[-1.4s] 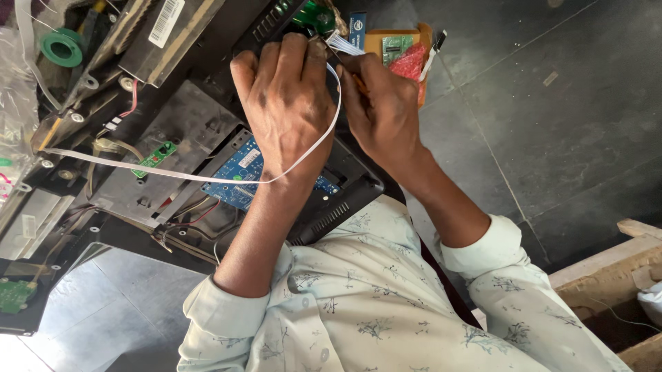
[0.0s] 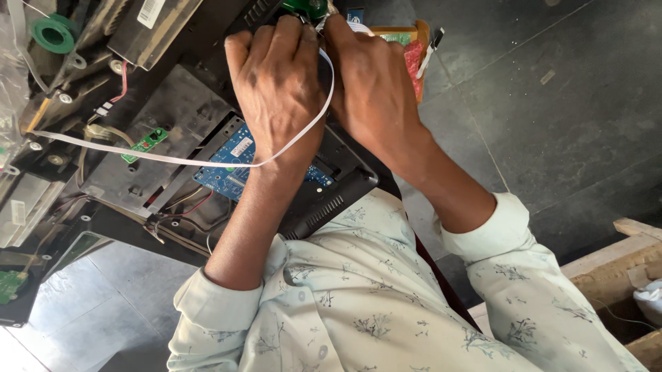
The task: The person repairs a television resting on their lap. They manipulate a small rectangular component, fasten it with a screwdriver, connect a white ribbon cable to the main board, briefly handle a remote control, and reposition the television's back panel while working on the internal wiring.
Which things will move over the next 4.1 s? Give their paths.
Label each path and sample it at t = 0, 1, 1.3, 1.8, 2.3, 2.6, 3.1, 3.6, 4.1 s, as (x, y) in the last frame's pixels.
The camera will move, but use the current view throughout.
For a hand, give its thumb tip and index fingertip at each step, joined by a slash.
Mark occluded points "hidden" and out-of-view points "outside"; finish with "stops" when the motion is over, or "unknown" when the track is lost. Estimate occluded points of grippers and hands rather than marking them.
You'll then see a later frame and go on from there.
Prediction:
white ribbon cable: (228, 165) (228, 173) (211, 198) (172, 253) (164, 275) (161, 271) (58, 291) (47, 228) (35, 221)
orange-handled wire cutter: hidden (355, 64) (377, 47) (349, 83) (313, 141) (310, 213) (270, 189) (294, 172) (312, 159)
black TV back panel with blue circuit board: (243, 181) (243, 181) (243, 181) (243, 181) (243, 181) (243, 181) (243, 181) (230, 190) (225, 203)
left hand: (311, 55)/(307, 30) (314, 48)/(313, 21) (325, 56)/(320, 39) (296, 124)/(310, 108) (247, 185)/(259, 174) (246, 267)/(244, 243) (156, 290)/(152, 285) (131, 270)/(134, 267) (111, 266)/(115, 269)
right hand: (332, 64)/(330, 36) (340, 57)/(348, 58) (358, 58)/(356, 38) (327, 104)/(323, 88) (291, 162)/(294, 144) (289, 222)/(297, 215) (261, 209)/(271, 197) (312, 154)/(327, 154) (318, 174)/(321, 184)

